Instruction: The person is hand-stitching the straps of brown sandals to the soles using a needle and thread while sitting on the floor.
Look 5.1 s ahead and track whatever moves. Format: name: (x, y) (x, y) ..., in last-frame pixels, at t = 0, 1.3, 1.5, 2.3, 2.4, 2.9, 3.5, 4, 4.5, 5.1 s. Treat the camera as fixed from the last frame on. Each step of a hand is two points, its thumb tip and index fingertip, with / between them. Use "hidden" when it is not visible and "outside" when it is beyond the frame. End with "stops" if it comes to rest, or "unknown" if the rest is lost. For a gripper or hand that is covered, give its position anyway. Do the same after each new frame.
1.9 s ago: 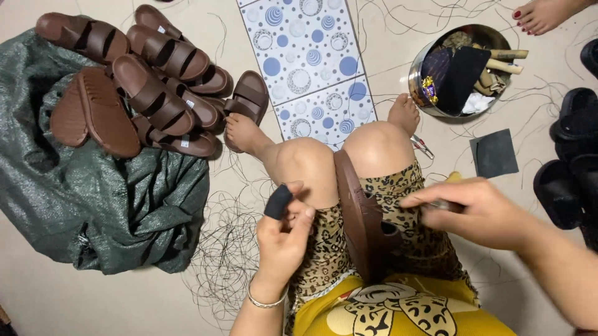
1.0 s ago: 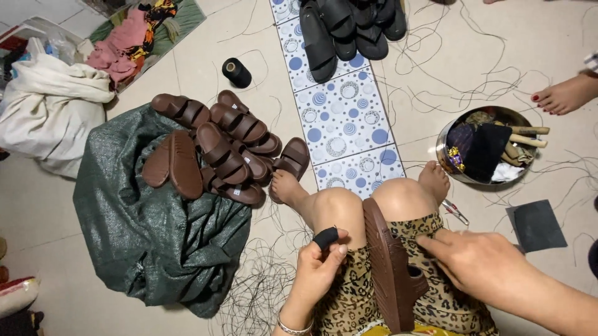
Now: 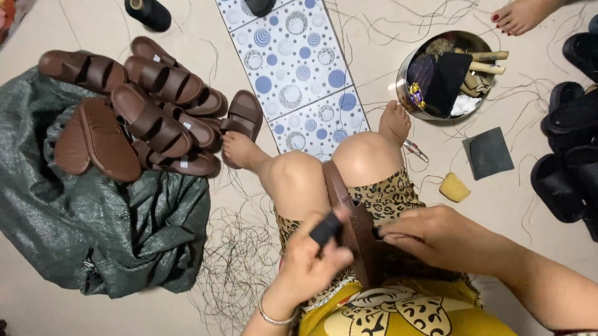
stitching awl: (381, 232) (362, 212) (358, 209) (362, 205) (360, 208) (407, 197) (404, 205) (373, 226) (388, 213) (431, 148)
length of dark stitching thread: hidden hidden hidden (329, 211) (325, 211) (303, 213) (311, 215) (308, 212) (304, 205) (300, 198)
left hand: (349, 249)/(333, 241) (345, 236)/(327, 171) (347, 233)/(325, 170) (326, 224)/(330, 222) (339, 220)/(342, 213) (339, 248)/(333, 255) (370, 262)/(362, 269) (337, 239)/(342, 239) (309, 204)/(319, 197) (230, 147)/(229, 156)
right hand: (390, 239)/(380, 232) (410, 228)/(361, 209) (411, 220)/(380, 216) (367, 214)/(357, 195) (376, 216)/(357, 198) (386, 206)/(396, 220) (379, 216)/(369, 205) (360, 224)/(352, 220) (375, 222)/(368, 197) (406, 162)/(404, 146)

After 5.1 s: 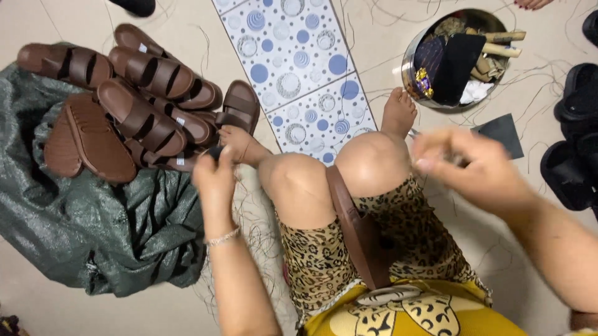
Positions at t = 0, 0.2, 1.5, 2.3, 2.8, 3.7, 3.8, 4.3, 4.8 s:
stitching awl: (447, 154) hidden hidden (380, 202) (367, 204) (422, 193) (411, 205) (408, 220) (403, 211)
length of dark stitching thread: (304, 203) (307, 201) (260, 216) (260, 216) (260, 216) (321, 218) (325, 221) (330, 222) (313, 216)
left hand: (227, 149)/(226, 157) (247, 181)/(243, 168) (357, 235)/(333, 179) (368, 239)/(338, 180) (364, 235)/(335, 177) (313, 217)/(305, 196) (312, 219)/(305, 196) (312, 223)/(309, 204) (239, 219)/(235, 214)
right hand: (418, 169)/(416, 149) (429, 189)/(413, 163) (400, 210)/(368, 205) (409, 212)/(366, 195) (387, 212)/(387, 198) (417, 211)/(400, 199) (394, 218)/(410, 227) (388, 234)/(390, 239) (487, 83)/(477, 76)

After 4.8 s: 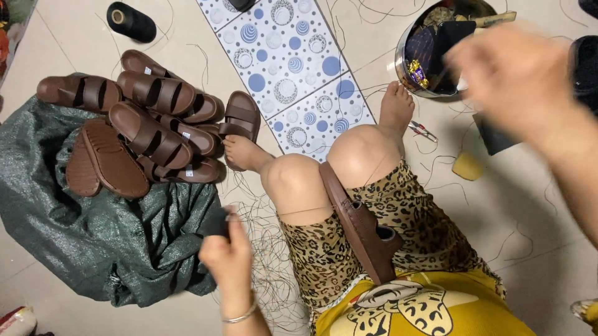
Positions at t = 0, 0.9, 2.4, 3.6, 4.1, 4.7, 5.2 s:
stitching awl: (390, 197) (381, 184) (361, 206) (412, 195) (396, 209) (388, 206) (383, 204)
length of dark stitching thread: (308, 211) (304, 217) (375, 157) (320, 214) (387, 158) (316, 224) (316, 223)
left hand: (240, 220)/(236, 216) (348, 227)/(323, 247) (358, 229)/(328, 175) (288, 222)/(278, 207) (320, 223)/(314, 202) (271, 226)/(271, 218) (349, 247)/(333, 262)
right hand: (462, 65)/(451, 59) (364, 183)/(362, 189) (405, 219)/(362, 200) (401, 215)/(385, 202) (372, 223)/(379, 231) (417, 137)/(410, 143) (378, 220)/(354, 185)

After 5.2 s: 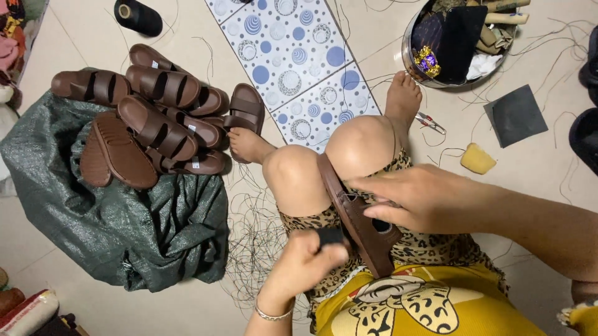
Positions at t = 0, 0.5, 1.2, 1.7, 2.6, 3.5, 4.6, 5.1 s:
stitching awl: (376, 199) (425, 154) (460, 122) hidden hidden hidden hidden hidden
length of dark stitching thread: (308, 217) (312, 213) (285, 232) (296, 223) (320, 225) (321, 204) hidden hidden
red-handled thread snips: (430, 122) (430, 122) (430, 122) (431, 118) (380, 203) (365, 187) (370, 186) hidden
left hand: (342, 241)/(325, 255) (345, 236)/(320, 249) (238, 239)/(241, 231) (269, 230)/(267, 223) (287, 225)/(299, 227) (326, 223)/(321, 233) (345, 226)/(325, 226) (308, 239)/(316, 247)
right hand: (370, 214)/(348, 179) (365, 185)/(361, 209) (451, 124)/(451, 126) (433, 129)/(439, 122) (378, 211)/(376, 191) (367, 194)/(370, 179) (372, 195)/(371, 180) (363, 194)/(363, 187)

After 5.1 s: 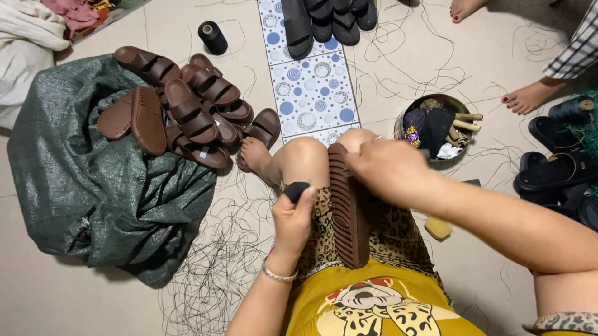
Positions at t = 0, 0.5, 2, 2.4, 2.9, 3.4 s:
brown two-strap sandal: (351, 207) (352, 208) (337, 173) (335, 172) stops
stitching awl: hidden (424, 173) (399, 196) (355, 224) (357, 227) (377, 227)
left hand: (311, 187)/(314, 198) (357, 144)/(335, 151) (330, 237)/(316, 207) (343, 235)/(328, 187) (346, 233)/(327, 189) (350, 230)/(329, 191)
right hand: (362, 164)/(363, 159) (412, 175)/(421, 176) (379, 206)/(380, 168) (375, 230)/(355, 219) (379, 235)/(352, 222) (394, 238)/(358, 222)

